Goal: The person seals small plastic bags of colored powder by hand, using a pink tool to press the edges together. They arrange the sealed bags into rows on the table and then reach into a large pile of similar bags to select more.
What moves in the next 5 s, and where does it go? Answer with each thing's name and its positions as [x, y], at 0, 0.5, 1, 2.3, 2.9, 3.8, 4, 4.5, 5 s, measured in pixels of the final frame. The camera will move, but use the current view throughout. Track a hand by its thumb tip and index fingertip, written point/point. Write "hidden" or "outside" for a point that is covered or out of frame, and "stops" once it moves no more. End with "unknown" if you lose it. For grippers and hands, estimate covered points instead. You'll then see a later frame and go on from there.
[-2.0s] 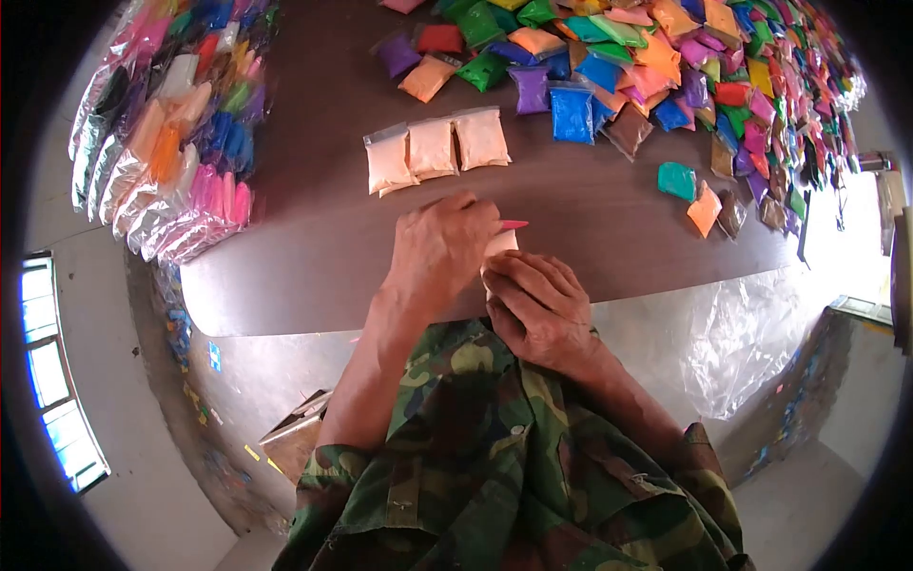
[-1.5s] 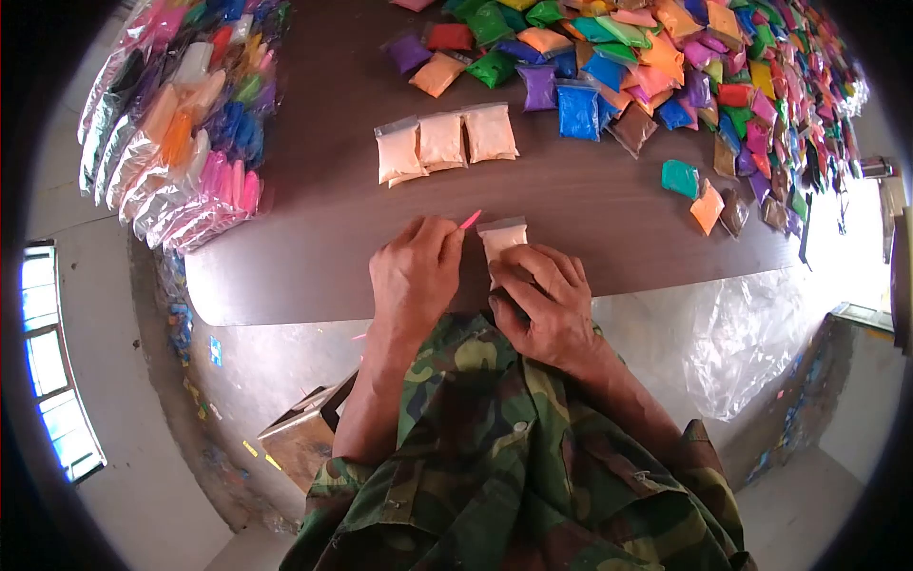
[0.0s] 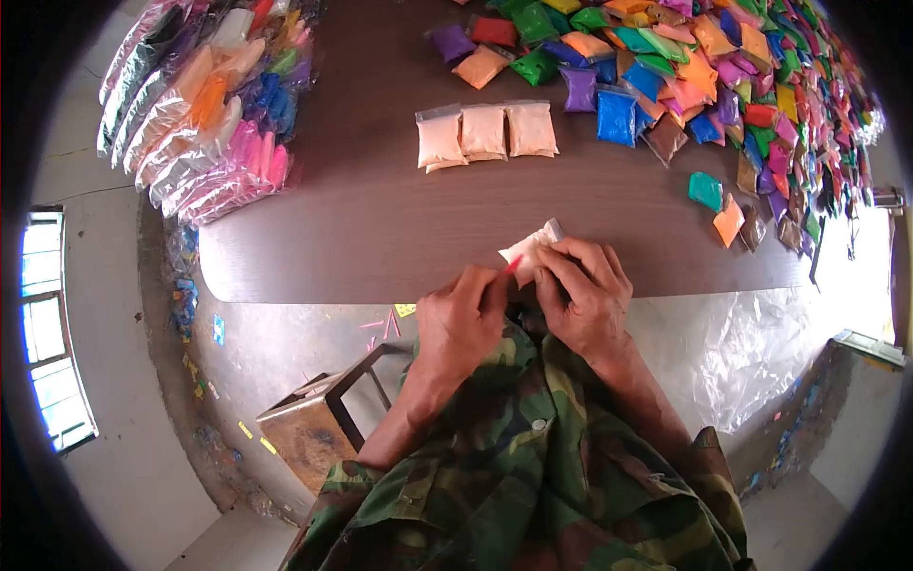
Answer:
pink plastic tool: [512, 266] [481, 259] [477, 220] [503, 230] [522, 256] [511, 211] [548, 241] [542, 229] [538, 247]
left hand: [498, 277]/[492, 279] [474, 275]/[466, 278] [469, 238]/[465, 239] [491, 245]/[489, 246] [508, 271]/[502, 273] [506, 227]/[498, 235] [530, 246]/[522, 252] [528, 241]/[524, 244] [523, 262]/[519, 263]
right hand: [544, 269]/[544, 250] [543, 273]/[545, 244] [556, 260]/[559, 237] [551, 270]/[557, 252] [546, 267]/[554, 251] [545, 270]/[552, 253] [549, 271]/[560, 253] [557, 274]/[566, 260] [556, 271]/[565, 260]

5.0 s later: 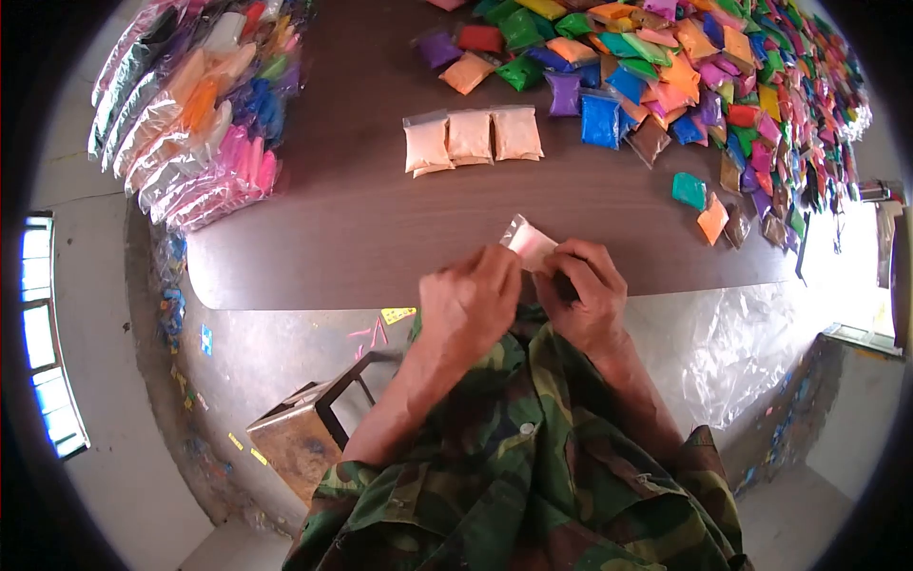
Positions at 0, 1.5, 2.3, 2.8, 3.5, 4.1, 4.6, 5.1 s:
pink plastic tool: [525, 248] [334, 215] stops
small bag of pale peach powder: [531, 244] [440, 211] [438, 210] stops
left hand: [510, 264]/[507, 265] [333, 230]/[329, 231] stops
right hand: [543, 272]/[552, 261] [460, 246]/[451, 210] [432, 272]/[429, 213] [429, 278]/[431, 213] [432, 275]/[434, 211] [421, 276]/[431, 215] [433, 274]/[437, 212] [438, 265]/[431, 200]

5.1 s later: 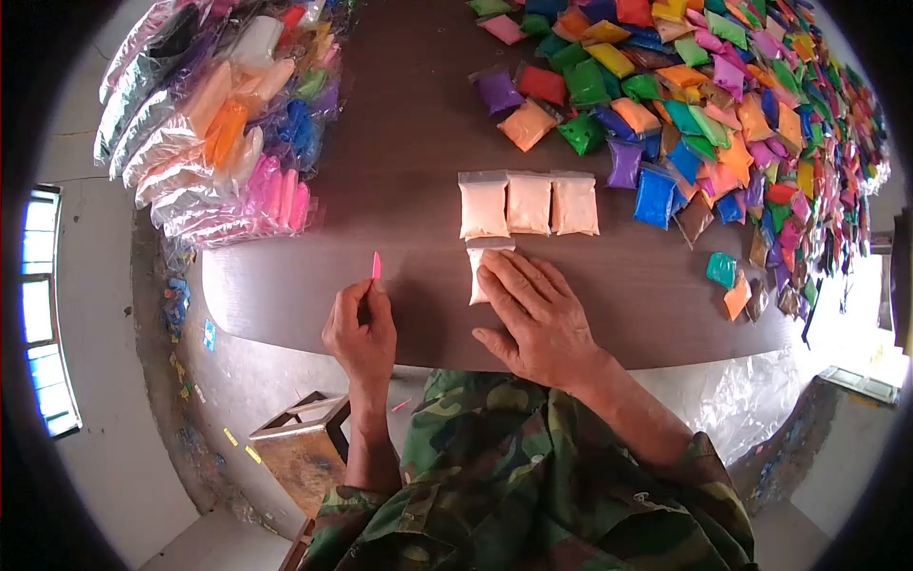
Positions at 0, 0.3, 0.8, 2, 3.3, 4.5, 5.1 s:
small bag of pale peach powder: hidden hidden hidden [625, 9] [618, 318] [611, 315] [612, 306]
right hand: [484, 334]/[485, 271] [487, 333]/[486, 276] [542, 266]/[539, 235] [642, 13]/[649, 13] [631, 333]/[641, 307] [603, 370]/[613, 328] [591, 362]/[608, 317]

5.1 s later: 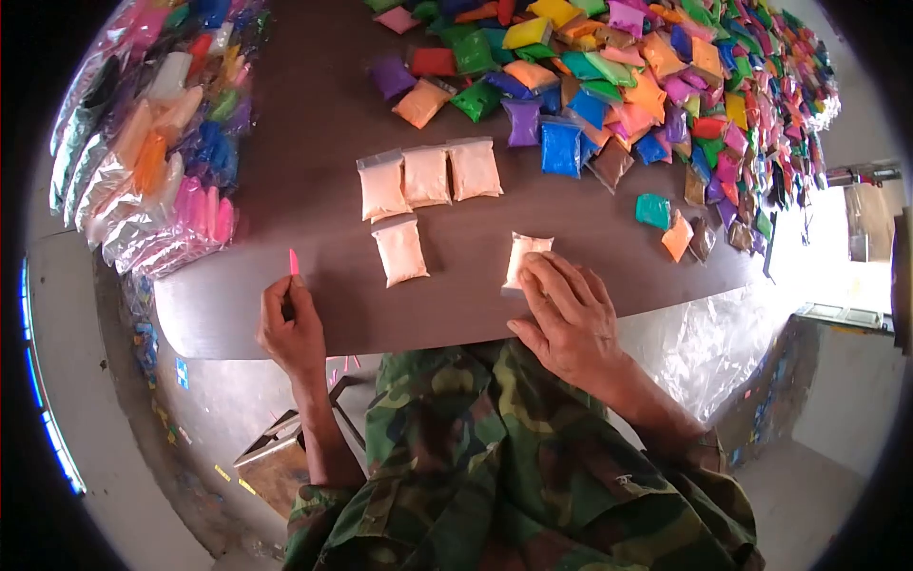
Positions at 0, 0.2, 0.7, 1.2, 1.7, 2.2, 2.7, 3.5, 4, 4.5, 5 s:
right hand: [520, 324]/[526, 274] [525, 323]/[529, 274] [510, 313]/[514, 264] [535, 299]/[530, 263] [537, 306]/[536, 266] [544, 301]/[549, 267] [535, 313]/[552, 272] [537, 308]/[532, 276] [540, 304]/[543, 269] [532, 306]/[541, 263] [509, 328]/[523, 271]

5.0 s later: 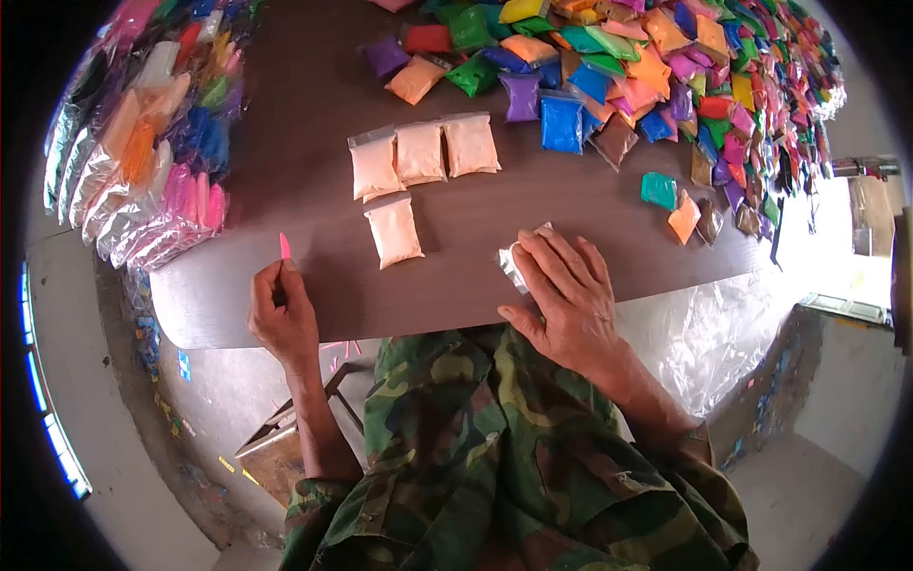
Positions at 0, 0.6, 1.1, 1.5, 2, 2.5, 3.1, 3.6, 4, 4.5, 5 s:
small bag of pale peach powder: [529, 257] [529, 259] [527, 242] [530, 239] [537, 244] [550, 248] [574, 258] [581, 251] [585, 250] [594, 247] [567, 241]
right hand: [508, 311]/[523, 251] [505, 317]/[523, 250] [509, 306]/[526, 238] [508, 308]/[528, 240] [532, 294]/[532, 253] [531, 290]/[547, 245] [551, 301]/[576, 251] [569, 297]/[592, 255] [575, 291]/[595, 251] [589, 283]/[602, 253] [581, 274]/[585, 242]

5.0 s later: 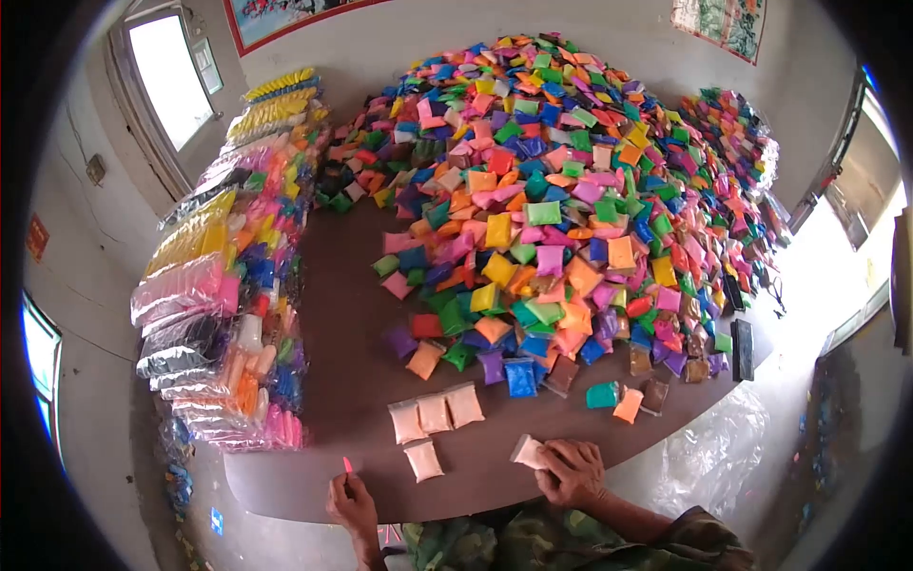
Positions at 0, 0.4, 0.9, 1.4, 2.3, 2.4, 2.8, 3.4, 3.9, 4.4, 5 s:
pink plastic tool: [348, 467] [357, 468] [356, 468] [351, 464] [515, 460] [517, 459] [511, 454] [524, 431] [514, 436] [516, 457] [537, 447]
left hand: [350, 476]/[347, 476] [357, 478]/[354, 479] [355, 477]/[355, 477] [353, 473]/[351, 474] [512, 466]/[507, 462] [512, 466]/[508, 463] [502, 456]/[496, 458] [514, 433]/[508, 434] [506, 441]/[500, 445] [511, 460]/[505, 462] [530, 448]/[520, 451]

